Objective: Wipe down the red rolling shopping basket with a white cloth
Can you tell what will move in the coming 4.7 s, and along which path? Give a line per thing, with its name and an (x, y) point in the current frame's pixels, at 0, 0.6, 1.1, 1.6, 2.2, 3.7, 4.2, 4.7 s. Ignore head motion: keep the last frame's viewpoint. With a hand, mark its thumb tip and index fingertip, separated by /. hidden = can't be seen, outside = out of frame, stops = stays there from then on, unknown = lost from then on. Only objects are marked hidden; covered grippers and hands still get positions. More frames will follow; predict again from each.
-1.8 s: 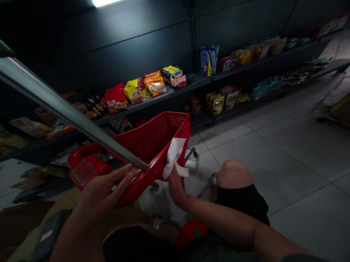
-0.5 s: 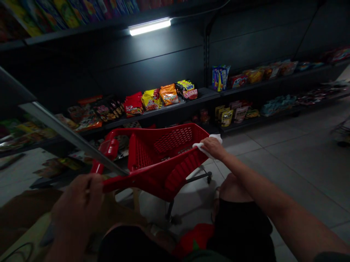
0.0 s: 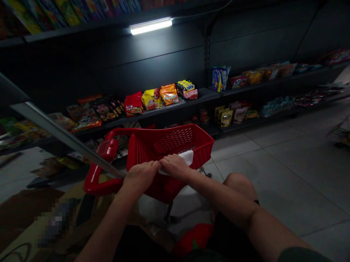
white cloth: (182, 160) (203, 136) (163, 189) (177, 171) (193, 169) (169, 206) hidden hidden
left hand: (152, 169)/(154, 169) (149, 168)/(149, 170) (156, 164)/(153, 167) (158, 164)/(155, 167) stops
right hand: (164, 166)/(166, 164) (212, 144)/(209, 139) (169, 188)/(164, 184) (173, 182)/(172, 176) (193, 170)/(192, 164) (171, 206)/(169, 202) unknown

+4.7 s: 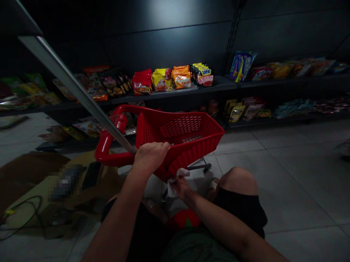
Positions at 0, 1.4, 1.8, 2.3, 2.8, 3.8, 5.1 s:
red rolling shopping basket: (171, 140) (171, 136) (172, 138) (172, 139) (170, 137) (166, 140) (157, 147)
white cloth: hidden (176, 172) (219, 145) (201, 157) (181, 169) (218, 141) (212, 147)
left hand: (167, 148)/(163, 151) (168, 147)/(165, 150) (167, 147)/(163, 150) (167, 147)/(163, 150) (166, 146)/(161, 150) (155, 151)/(150, 152) (134, 146)/(129, 151)

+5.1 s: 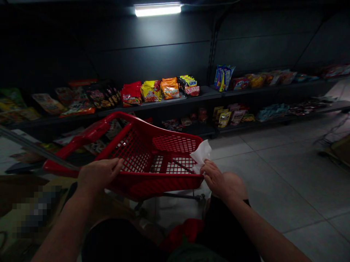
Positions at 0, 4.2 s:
red rolling shopping basket: (147, 160) (166, 159)
white cloth: (201, 155) (154, 206)
left hand: (121, 161)/(117, 167) (140, 148)/(139, 141)
right hand: (206, 176)/(201, 177) (145, 203)/(143, 202)

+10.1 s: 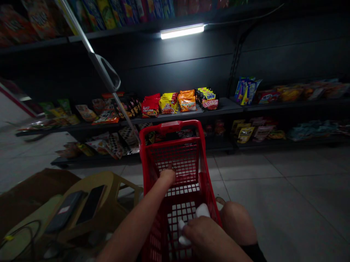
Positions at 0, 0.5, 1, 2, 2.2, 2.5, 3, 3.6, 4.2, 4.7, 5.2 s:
red rolling shopping basket: (178, 196) (170, 207) (155, 190) (166, 165) (165, 165) (164, 168) (172, 179) (170, 178) stops
white cloth: (196, 220) (180, 212) (154, 100) (148, 109) (138, 124) (178, 117) (191, 124) (165, 135) (159, 137) (150, 142) (176, 140)
left hand: (178, 177)/(175, 173) (163, 159)/(162, 167) unknown
right hand: (192, 239)/(186, 236) (190, 219)/(173, 209) (159, 101)/(149, 86) (150, 118)/(143, 115) (142, 137)/(135, 137) (178, 130)/(171, 125) (187, 140)/(180, 134) (165, 146)/(160, 142) (157, 150)/(152, 147) (144, 154)/(142, 154) (172, 149)/(166, 145)

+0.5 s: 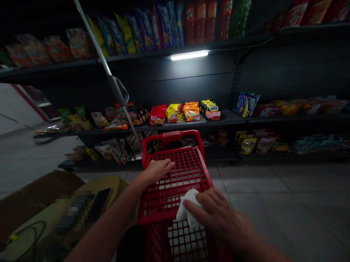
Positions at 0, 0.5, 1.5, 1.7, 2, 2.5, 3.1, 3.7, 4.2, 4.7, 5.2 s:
red rolling shopping basket: (179, 204) (168, 186) (173, 169) (172, 169) (171, 171) (179, 182) (177, 181) stops
white cloth: (189, 207) (170, 111) (160, 118) (150, 131) (185, 126) (197, 132) (173, 141) (167, 142) (159, 147) (184, 146) (185, 149)
right hand: (198, 214)/(183, 203) (174, 112)/(168, 101) (161, 125)/(155, 123) (153, 142)/(147, 142) (185, 137)/(179, 132) (193, 146)/(187, 140) (173, 151)/(168, 147) (165, 154)/(161, 152) (154, 158)/(152, 158) (179, 155)/(174, 150) (191, 152)/(186, 150)

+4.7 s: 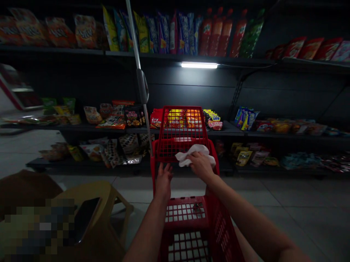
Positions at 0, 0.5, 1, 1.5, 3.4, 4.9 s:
red rolling shopping basket: (186, 193) (186, 192) (184, 190) (185, 187) (187, 184) (186, 183)
white cloth: (195, 155) (195, 158) (164, 143) (161, 133) hidden (205, 123)
right hand: (190, 164)/(184, 158) (203, 162)/(197, 159) (166, 151)/(159, 149) (160, 142)/(152, 141) unknown

